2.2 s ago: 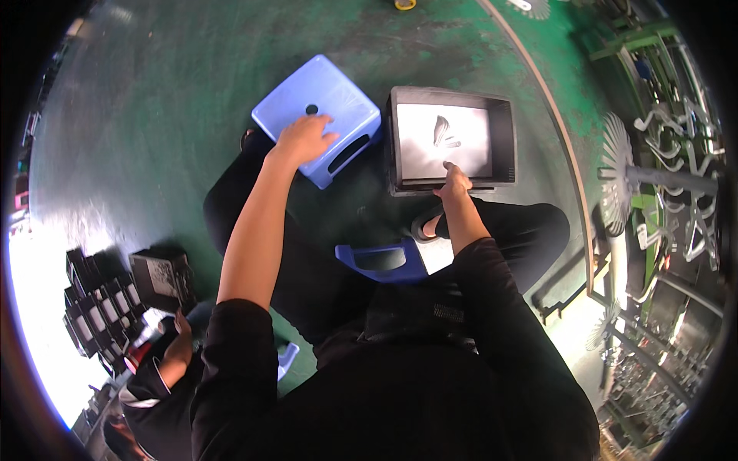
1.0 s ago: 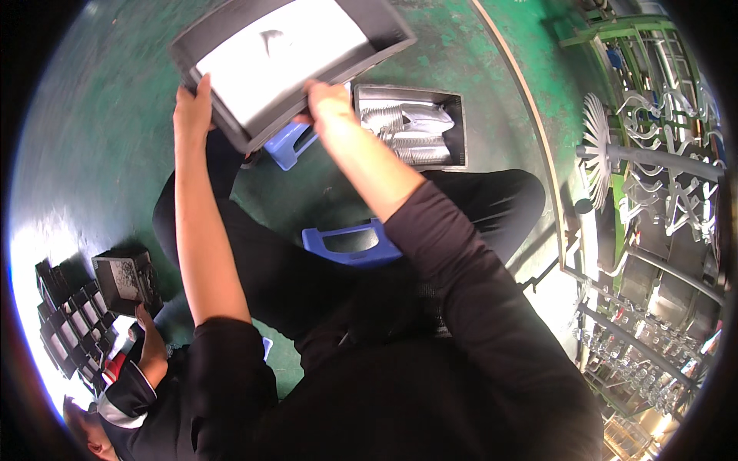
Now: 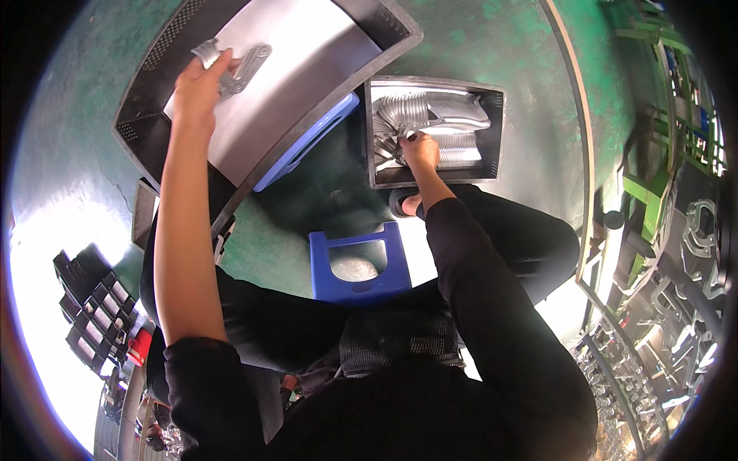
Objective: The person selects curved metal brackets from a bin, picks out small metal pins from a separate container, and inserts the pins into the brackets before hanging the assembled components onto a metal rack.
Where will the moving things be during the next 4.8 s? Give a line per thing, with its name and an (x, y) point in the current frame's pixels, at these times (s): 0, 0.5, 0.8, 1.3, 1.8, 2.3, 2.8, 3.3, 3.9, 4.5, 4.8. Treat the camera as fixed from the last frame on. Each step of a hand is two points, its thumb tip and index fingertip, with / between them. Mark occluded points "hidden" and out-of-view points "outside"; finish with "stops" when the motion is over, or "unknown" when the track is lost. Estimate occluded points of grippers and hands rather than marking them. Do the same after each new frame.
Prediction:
dark plastic bin with white liner: (271, 86) (271, 86) (271, 86) (271, 86) (271, 86) (271, 86) (271, 86) (271, 86) (258, 66) (474, 117) (455, 119)
bunch of curved metal brackets: (234, 67) (159, 182) (170, 174) (306, 188) (327, 220) (134, 291) (139, 273) (130, 184) (83, 300) (120, 236) (123, 239)
single curved metal bracket: hidden hidden (394, 142) (402, 223) (340, 182) (449, 132) (424, 123) hidden hidden hidden hidden
left hand: (229, 50)/(226, 54) (161, 148)/(172, 123) (185, 142)/(199, 115) (312, 162)/(338, 137) (343, 199)/(367, 166) (142, 153)/(157, 125) (141, 149)/(159, 118) (170, 135)/(178, 121) (85, 186)/(90, 169) (117, 143)/(126, 129) (119, 139)/(130, 125)
right hand: (401, 139)/(412, 143) (399, 138)/(409, 140) (404, 136)/(413, 138) (431, 206)/(445, 196) (354, 193)/(378, 183) (454, 131)/(450, 135) (447, 149)/(451, 142) (421, 120)/(427, 115) (328, 75)/(334, 72) (490, 163)/(486, 160) (471, 166)/(466, 166)

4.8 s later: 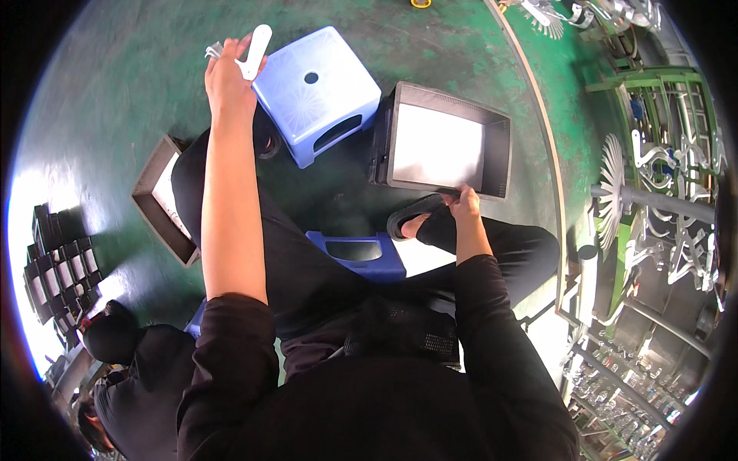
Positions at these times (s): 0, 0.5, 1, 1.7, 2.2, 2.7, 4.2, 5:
dark plastic bin with white liner: (447, 141) (450, 143) (426, 154) (426, 154) hidden hidden hidden hidden
bunch of curved metal brackets: (246, 55) (242, 42) (162, 280) (224, 269) (112, 266) (128, 169) hidden hidden
gray bin of small metal pins: (166, 198) (166, 198) (166, 198) (166, 198) (166, 198) (166, 204) outside hidden
left hand: (229, 40)/(234, 42) (220, 29)/(231, 27) (151, 280)/(154, 275) (212, 264)/(219, 261) (109, 266)/(111, 253) (129, 165)/(133, 157) unknown
right hand: (458, 184)/(454, 185) (426, 175)/(428, 183) (337, 178)/(339, 166) (307, 169)/(305, 155) (259, 173)/(262, 168) (234, 202)/(242, 194) outside unknown

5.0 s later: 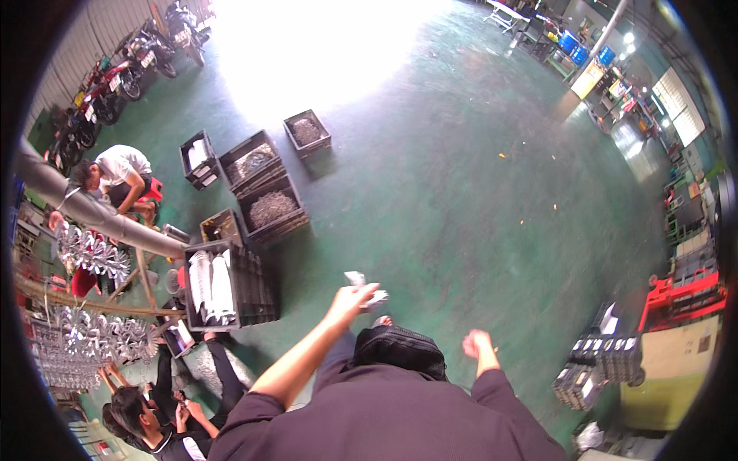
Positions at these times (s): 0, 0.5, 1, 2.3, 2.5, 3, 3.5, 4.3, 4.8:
bunch of curved metal brackets: (367, 289) (316, 165) (349, 27) (236, 88) (217, 121) (210, 199) (208, 205) (221, 136) (266, 47)
black bin full of stacked brackets: (198, 156) (198, 156) (198, 156) (198, 156) (198, 156) (196, 180) (198, 179) (184, 136) (233, 68)
left hand: (362, 290)/(362, 299) (318, 156)/(318, 158) (354, 21)/(358, 18) (231, 94)/(236, 90) (213, 125)/(214, 124) (207, 195)/(212, 197) (204, 200)/(211, 204) (216, 137)/(219, 135) (263, 50)/(263, 55)
right hand: (457, 333)/(455, 334) (435, 183)/(433, 182) (451, 112)/(450, 113) (211, 54)/(210, 56) (187, 93)/(187, 97) (193, 163)/(191, 164) (196, 162)/(194, 164) (170, 137)/(167, 144) (208, 81)/(207, 91)

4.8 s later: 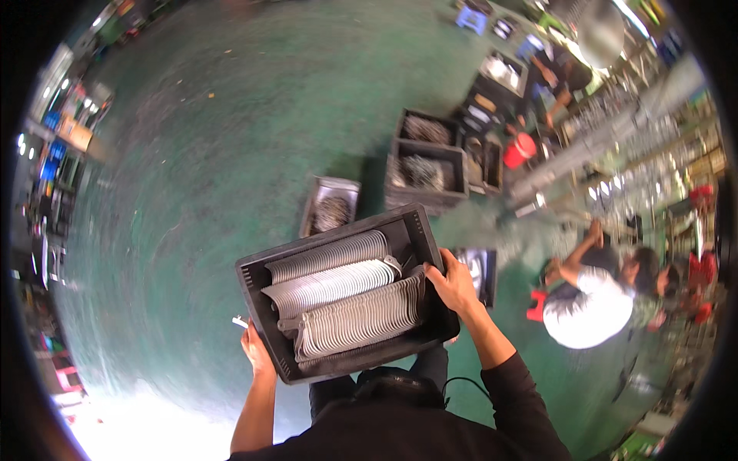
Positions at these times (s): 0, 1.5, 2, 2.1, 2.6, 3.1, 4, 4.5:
bunch of curved metal brackets: (241, 323) (286, 3) outside outside outside outside outside (506, 24)
black bin full of stacked brackets: (346, 295) (350, 2) outside outside outside outside outside (517, 19)
left hand: (252, 317)/(262, 316) (293, 3)/(298, 10) outside outside outside outside outside (507, 23)/(510, 27)
right hand: (428, 265)/(436, 254) (390, 2)/(396, 8) outside outside outside/(525, 2) outside (521, 3)/(520, 5) (522, 26)/(522, 27)

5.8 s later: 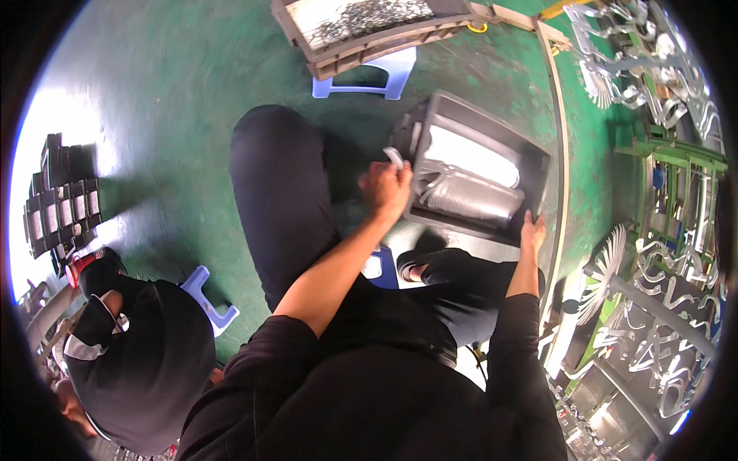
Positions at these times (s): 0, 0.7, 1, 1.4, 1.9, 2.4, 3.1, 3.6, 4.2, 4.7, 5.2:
bunch of curved metal brackets: (393, 158) (314, 47) (342, 51) (367, 79) (389, 93) (390, 86) (431, 98) (397, 57) (318, 45) (308, 115) (381, 126)
black bin full of stacked brackets: (475, 171) (445, 142) (445, 148) (445, 148) (445, 148) (445, 148) (445, 148) (445, 148) (445, 148) (431, 152) (474, 166)
single curved metal bracket: hidden hidden (405, 147) (449, 118) (420, 91) (470, 144) (459, 125) (428, 84) hidden hidden hidden
left hand: (406, 164)/(393, 173) (293, 9)/(323, 35) (319, 4)/(342, 25) (353, 48)/(380, 57) (389, 71)/(416, 82) (373, 53)/(403, 64) (451, 79)/(445, 97) (415, 70)/(428, 66) (295, 29)/(308, 25) (322, 112)/(316, 115) (390, 127)/(383, 129)
right hand: (526, 209)/(537, 212) (490, 179)/(517, 163) (423, 167)/(413, 155) (446, 140)/(450, 133) (429, 98)/(428, 97) (506, 137)/(485, 121) (481, 127)/(463, 106) (407, 109)/(413, 76) (422, 66)/(433, 41) (496, 186)/(508, 179) (520, 215)/(537, 208)

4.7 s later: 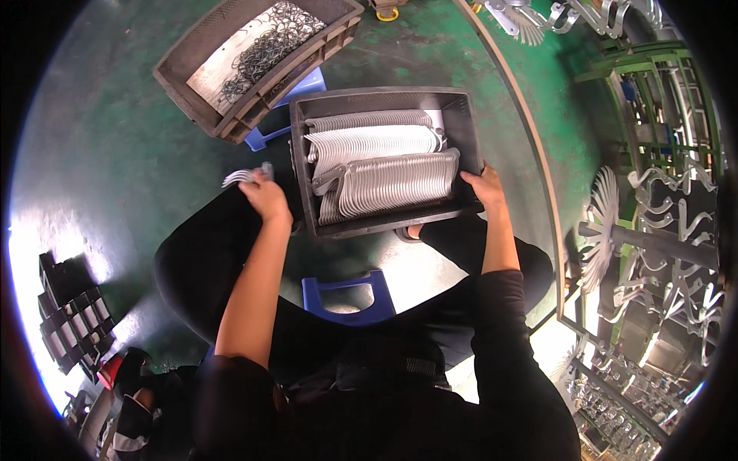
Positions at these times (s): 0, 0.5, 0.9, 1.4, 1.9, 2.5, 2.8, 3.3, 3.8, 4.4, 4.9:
light blue plastic stool: (288, 106) (288, 106) (288, 106) (300, 126) (286, 159) (266, 221) (266, 221) (286, 192) (239, 244) (239, 244) hidden
bunch of curved metal brackets: (248, 176) (321, 159) (195, 118) (112, 194) (104, 191) (109, 200) (113, 198) (106, 219) (99, 223) (102, 224) (118, 197)
gray bin of small metal pins: (258, 58) (258, 58) (258, 58) (268, 80) (254, 135) (240, 148) (243, 143) (255, 128) (222, 171) (243, 156) (260, 158)
black bin full of stacked brackets: (385, 161) (431, 161) (435, 154) stops
left hand: (259, 169)/(256, 172) (329, 156)/(325, 161) (202, 126)/(200, 118) (94, 211)/(100, 188) (80, 203)/(90, 176) (84, 213)/(94, 184) (87, 209)/(98, 179) (80, 231)/(88, 203) (76, 240)/(81, 210) (77, 239)/(85, 208) (88, 212)/(97, 183)
right hand: (462, 172)/(473, 160) (499, 191)/(515, 176) (304, 127)/(295, 127) (322, 108)/(295, 116) (320, 178)/(322, 182) (270, 210)/(264, 191) (264, 206)/(261, 187) (283, 190)/(287, 171) (267, 257)/(245, 238) (315, 176)/(298, 169) (250, 226)/(232, 205)

